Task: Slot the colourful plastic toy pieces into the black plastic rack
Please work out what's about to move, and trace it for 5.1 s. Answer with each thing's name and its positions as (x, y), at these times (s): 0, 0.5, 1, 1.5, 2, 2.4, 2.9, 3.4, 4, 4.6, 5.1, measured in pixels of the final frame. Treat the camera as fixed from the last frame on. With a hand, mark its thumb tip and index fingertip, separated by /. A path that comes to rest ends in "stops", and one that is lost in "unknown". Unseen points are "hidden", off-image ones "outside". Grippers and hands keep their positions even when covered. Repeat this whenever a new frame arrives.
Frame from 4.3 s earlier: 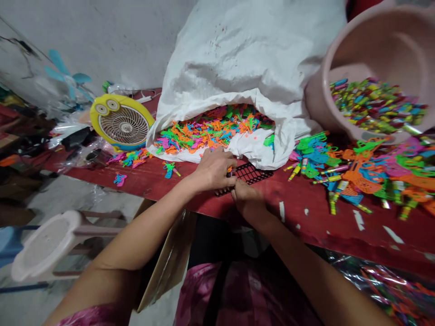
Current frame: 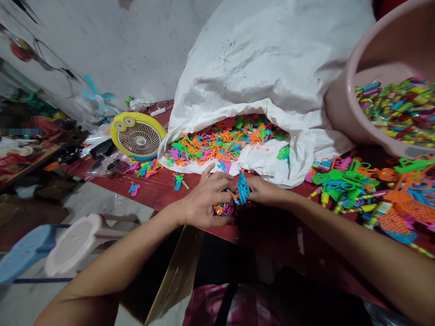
black plastic grid rack: (243, 210) (248, 210) (246, 213) (240, 214) hidden hidden hidden hidden hidden (239, 225) (238, 241)
blue plastic toy piece: (242, 188) (241, 183) (243, 183) (239, 192) (241, 199) (241, 200) (241, 200) (239, 199) (238, 197) (233, 199) (224, 208)
left hand: (234, 222)/(233, 210) (230, 221)/(227, 209) (230, 208)/(226, 200) (231, 218)/(228, 207) (232, 224)/(228, 210) (230, 226)/(232, 204) (228, 222)/(246, 189) (230, 225)/(244, 183) (233, 230)/(243, 180) (222, 217)/(240, 185) (232, 236)/(229, 186)
right hand: (241, 198)/(245, 198) (238, 197)/(239, 197) (239, 196)/(239, 195) (238, 200)/(239, 201) (232, 203)/(235, 205) unknown

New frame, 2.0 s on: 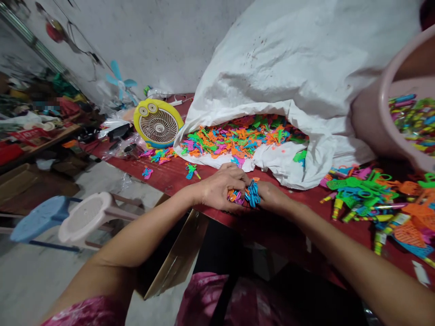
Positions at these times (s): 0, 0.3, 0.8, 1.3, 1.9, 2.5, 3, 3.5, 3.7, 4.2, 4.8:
black plastic grid rack: hidden hidden hidden hidden hidden (250, 217) (247, 231) (238, 226) (239, 226) (243, 218) (256, 210)
blue plastic toy piece: (253, 194) (253, 194) (252, 195) (251, 194) (249, 192) (245, 193) (235, 200) (234, 196) (238, 199) (234, 184) (243, 174)
left hand: (246, 213)/(243, 201) (244, 215)/(247, 195) (242, 210)/(264, 182) (244, 214)/(262, 176) (247, 218)/(263, 173) (236, 205)/(258, 177) (245, 224)/(246, 178) (242, 211)/(244, 180) (238, 210)/(244, 180) (236, 192)/(239, 168) (247, 182)/(247, 158)

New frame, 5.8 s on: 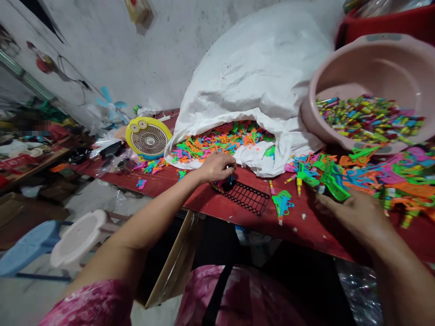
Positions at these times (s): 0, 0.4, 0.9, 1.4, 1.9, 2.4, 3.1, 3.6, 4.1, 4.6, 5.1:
green and blue toy piece with orange tip: (331, 182) (265, 181) (256, 181) (244, 185) (243, 185) (240, 187) (241, 186) (239, 186) (241, 182) (238, 185) (240, 185)
left hand: (232, 170)/(234, 171) (241, 175)/(240, 168) (242, 169)/(235, 175) (240, 163)/(233, 176) (245, 169)/(235, 176) (247, 172)/(236, 175) (242, 166)/(234, 177) (243, 175)/(236, 174) (235, 165)/(233, 175) stops
right hand: (316, 197)/(325, 207) (258, 195)/(262, 194) (247, 193)/(254, 200) (236, 194)/(242, 200) (238, 197)/(241, 199) (238, 196)/(240, 199) (238, 196)/(240, 200) (237, 195)/(238, 195) (240, 190)/(242, 194) (238, 193)/(240, 199) (236, 195)/(238, 198)

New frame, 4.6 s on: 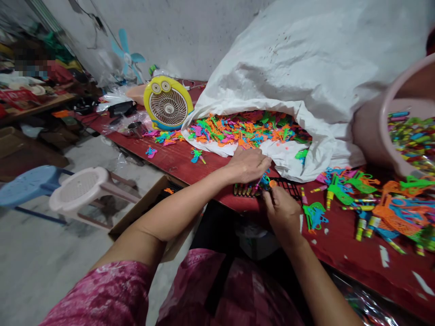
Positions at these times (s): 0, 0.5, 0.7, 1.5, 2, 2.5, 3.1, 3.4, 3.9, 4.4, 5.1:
black plastic grid rack: (266, 189) (268, 189) (269, 188) (276, 187) (278, 189) (277, 188) (284, 189) (281, 189) (271, 187) (266, 195) (257, 194)
blue plastic toy piece: hidden hidden hidden hidden hidden hidden hidden hidden hidden (283, 178) (293, 180)
green and blue toy piece with orange tip: (266, 182) (266, 182) (266, 184) (260, 178) (259, 176) (258, 174) (264, 177) (267, 180) (264, 180) (259, 179) (251, 179)
left hand: (272, 159)/(262, 169) (274, 160)/(263, 171) (285, 168)/(266, 172) (268, 189)/(266, 170) (279, 190)/(263, 171) (281, 183)/(264, 173) (283, 190)/(278, 181) (278, 186)/(266, 184) (268, 183)/(264, 182) (248, 185)/(260, 184) (244, 189)/(239, 191)
right hand: (265, 191)/(264, 197) (260, 192)/(259, 195) (258, 191)/(258, 192) (257, 195)/(252, 194) (261, 193)/(255, 192) (257, 192)/(254, 188) (259, 194)/(255, 190) (257, 194)/(253, 192) (260, 196)/(255, 191) (262, 203)/(261, 206) (258, 204)/(255, 207)

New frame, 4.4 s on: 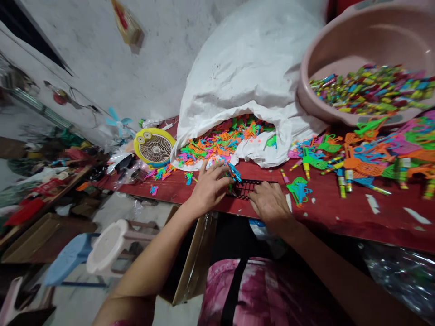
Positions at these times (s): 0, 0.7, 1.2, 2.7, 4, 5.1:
black plastic grid rack: (246, 189) (242, 192) (245, 192) (253, 183) (256, 178) (252, 177)
green and blue toy piece with orange tip: (233, 179) (227, 181) (227, 181) (227, 181) (248, 171) (247, 169)
left hand: (225, 187)/(234, 182) (227, 192)/(226, 195) (228, 190)/(227, 196) (239, 192)/(242, 190) (254, 176)/(248, 168) (250, 180)/(250, 161)
right hand: (249, 198)/(251, 201) (246, 201)/(247, 204) (246, 201)/(246, 204) (270, 187)/(266, 184) (251, 184)/(250, 185) (247, 186)/(249, 184)

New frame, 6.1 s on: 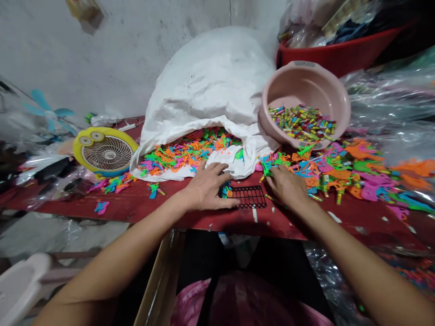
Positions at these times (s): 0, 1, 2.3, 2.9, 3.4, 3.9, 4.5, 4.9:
black plastic grid rack: (239, 197) (232, 208) (219, 205) (215, 204) (216, 206) (215, 210) (212, 214) (212, 214)
green and blue toy piece with foil tube: (269, 169) hidden (227, 179) (232, 178) (220, 182) (219, 184) (215, 176) (217, 179)
left hand: (238, 204)/(235, 180) (215, 205)/(221, 194) (215, 189)/(211, 166) (212, 186)/(212, 169) (213, 184)/(212, 169) (211, 184)/(212, 167) (212, 188)/(215, 164) (214, 188)/(215, 177)

